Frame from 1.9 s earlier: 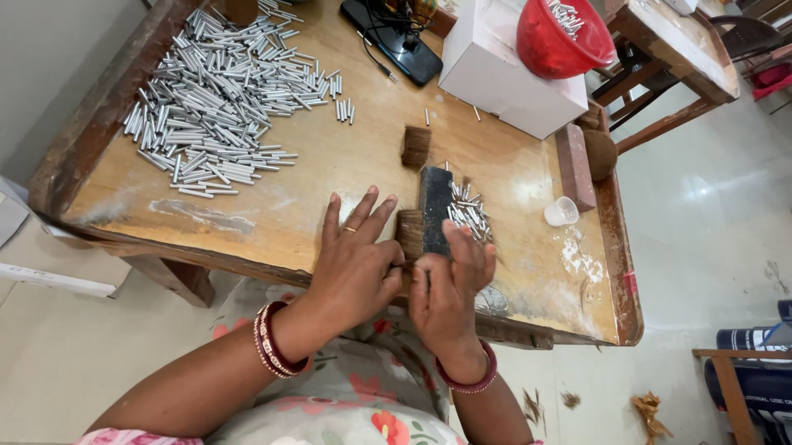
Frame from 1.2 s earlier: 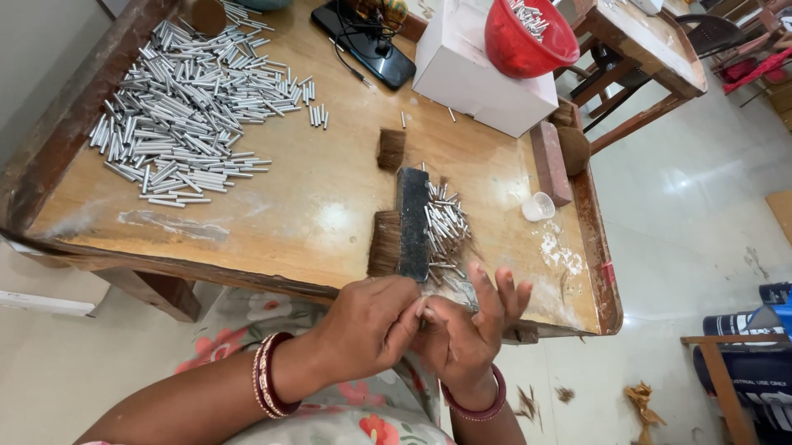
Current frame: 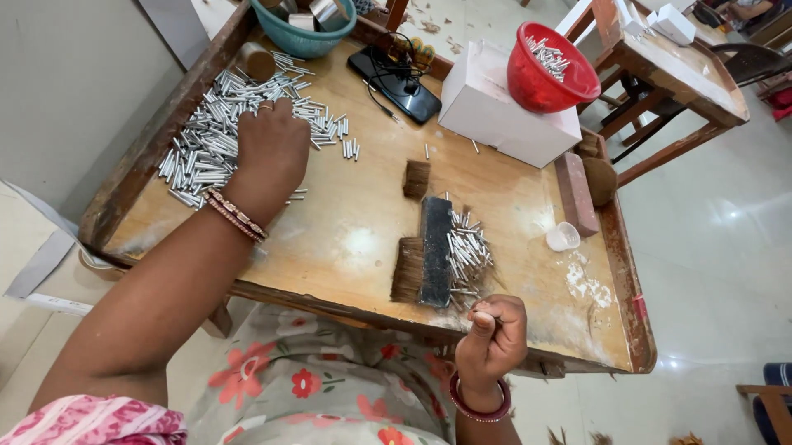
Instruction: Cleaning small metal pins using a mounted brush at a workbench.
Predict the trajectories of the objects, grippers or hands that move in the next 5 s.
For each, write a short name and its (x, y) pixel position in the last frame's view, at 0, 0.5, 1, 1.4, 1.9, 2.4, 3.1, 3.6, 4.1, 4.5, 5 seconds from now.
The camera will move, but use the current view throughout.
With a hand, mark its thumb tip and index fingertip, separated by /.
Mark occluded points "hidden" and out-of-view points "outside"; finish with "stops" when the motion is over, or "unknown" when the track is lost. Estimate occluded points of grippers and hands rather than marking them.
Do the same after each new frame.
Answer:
small silver metal tube: hidden hidden (465, 307) (466, 312) (468, 324) (461, 325) hidden hidden hidden hidden hidden
tuft of brown bristles: (493, 319) (479, 314) (476, 317) (461, 306) (459, 315) (456, 318) hidden hidden hidden hidden hidden
tuft of brown bristles: hidden hidden hidden hidden hidden hidden hidden hidden hidden (418, 287) (447, 309)
left hand: (295, 143)/(293, 142) (442, 263)/(444, 255) (449, 294)/(453, 297) (452, 308)/(457, 307) (450, 315)/(453, 320) (450, 318)/(456, 323) (406, 309)/(419, 243) (393, 278)/(392, 221) (401, 294)/(404, 266) (403, 296)/(400, 289) (442, 306)/(440, 306)
right hand: (483, 313)/(484, 309) (474, 314)/(472, 309) (481, 321)/(482, 315) (457, 326)/(478, 313) (474, 321)/(481, 320) (465, 321)/(470, 323) (469, 283)/(480, 266) (437, 293)/(447, 285) (414, 282)/(418, 281) (435, 286)/(437, 282) (450, 311)/(456, 294)

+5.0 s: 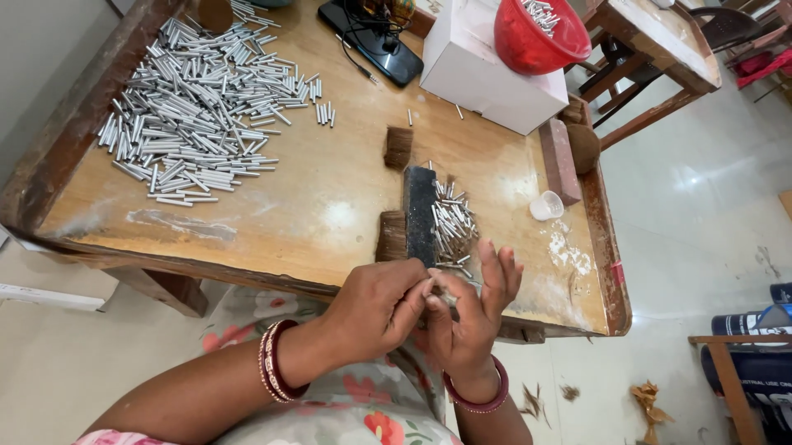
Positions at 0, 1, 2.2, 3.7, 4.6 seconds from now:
tuft of brown bristles: (431, 289) (452, 303) (462, 301) (437, 301) hidden
left hand: (426, 287)/(424, 287) (419, 278)/(406, 275) (434, 281)/(436, 282) (434, 303)/(440, 302) (373, 251)/(358, 202)
right hand: (433, 291)/(438, 273) (444, 299)/(445, 295) (469, 310)/(467, 299) (449, 308)/(455, 307) (402, 273)/(404, 269)

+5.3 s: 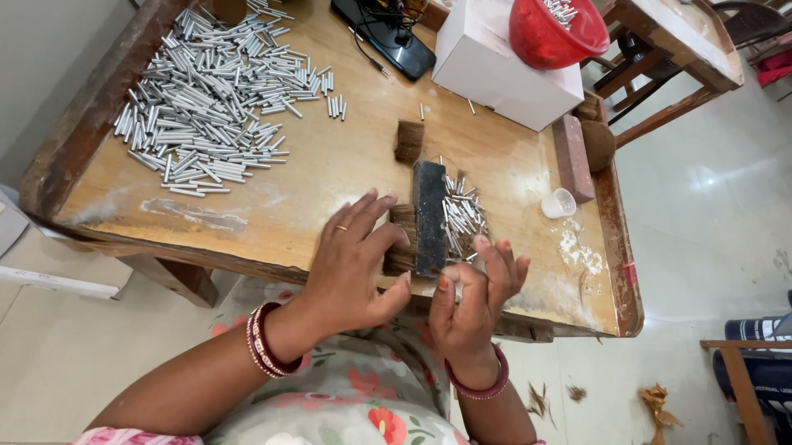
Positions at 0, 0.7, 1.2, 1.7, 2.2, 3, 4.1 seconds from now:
small silver metal tube: hidden hidden hidden hidden hidden (458, 277) (458, 295)
tuft of brown bristles: hidden hidden (446, 280) (501, 294) (491, 287) (470, 286) (452, 289)
left hand: (403, 275)/(399, 254) (420, 253)/(408, 263) (446, 279)/(430, 292) (303, 89)/(301, 90) (375, 146)/(385, 138) (445, 263)/(447, 268) (447, 289)/(447, 293)
right hand: (446, 278)/(451, 270) (483, 280)/(479, 276) (444, 284)/(451, 282) (492, 287)/(492, 284) (482, 282)/(479, 279) (474, 291)/(476, 284) (459, 295)/(468, 294)

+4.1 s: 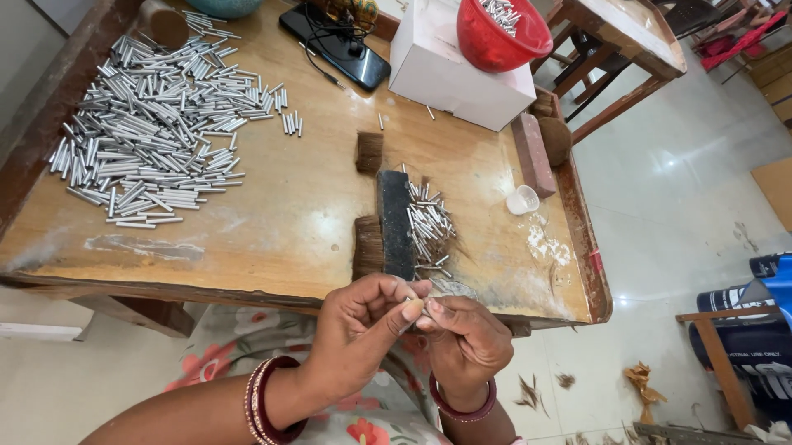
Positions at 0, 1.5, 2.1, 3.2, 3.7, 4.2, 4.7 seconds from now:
tuft of brown bristles: hidden hidden hidden hidden (409, 295) (454, 307) (442, 304)
left hand: (411, 305)/(411, 309) (364, 282)/(344, 221) (363, 287)/(357, 269) (383, 285)/(374, 292) (408, 295)/(397, 306) (217, 130)/(219, 125) (336, 199)/(343, 193)
right hand: (426, 309)/(434, 307) (397, 290)/(408, 283) (376, 278)/(377, 270) (445, 296)/(440, 292) (408, 298)/(417, 292) (445, 303)/(446, 298) (432, 297)/(431, 294)

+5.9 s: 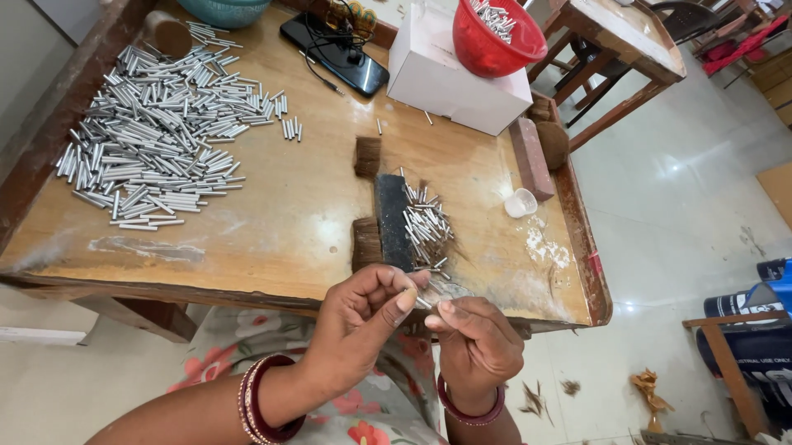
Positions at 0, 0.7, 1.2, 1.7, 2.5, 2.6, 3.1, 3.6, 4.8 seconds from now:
tuft of brown bristles: hidden hidden hidden hidden hidden hidden hidden (405, 301) (450, 301)
left hand: (407, 296)/(411, 294) (408, 307)/(416, 303) (407, 315)/(411, 318) (360, 288)/(365, 245) (339, 267)/(332, 228) (351, 285)/(351, 251) (353, 295)/(351, 279) (403, 309)/(397, 306) (227, 154)/(231, 143)
right hand: (434, 308)/(447, 305) (432, 307)/(437, 309) (423, 312)/(429, 318) (408, 277)/(415, 262) (364, 282)/(368, 280) (367, 279)/(370, 277) (413, 278)/(415, 272) (405, 307)/(409, 294) (440, 294)/(441, 290)

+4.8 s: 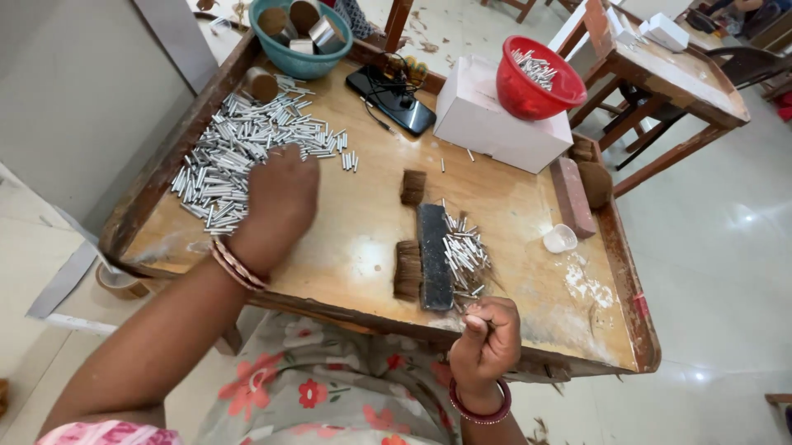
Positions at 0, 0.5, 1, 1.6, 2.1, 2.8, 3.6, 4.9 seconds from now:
small silver metal tube: hidden hidden (398, 225) (460, 315) (459, 318) (463, 331) hidden hidden
tuft of brown bristles: (485, 323) (491, 324) (486, 327) (471, 322) (453, 313) (455, 323) hidden hidden
left hand: (302, 183)/(306, 175) (294, 173)/(294, 169) (388, 233)/(405, 220) (446, 304)/(448, 307) (448, 311)/(449, 313) (452, 325)/(451, 327) (409, 315)/(418, 249) (387, 281)/(380, 245)
right hand: (475, 314)/(477, 312) (479, 314)/(482, 314) (472, 318)/(477, 317) (479, 329)/(479, 323) (456, 326)/(471, 316) (457, 335)/(470, 329) (447, 309)/(451, 298) (417, 304)/(417, 299)

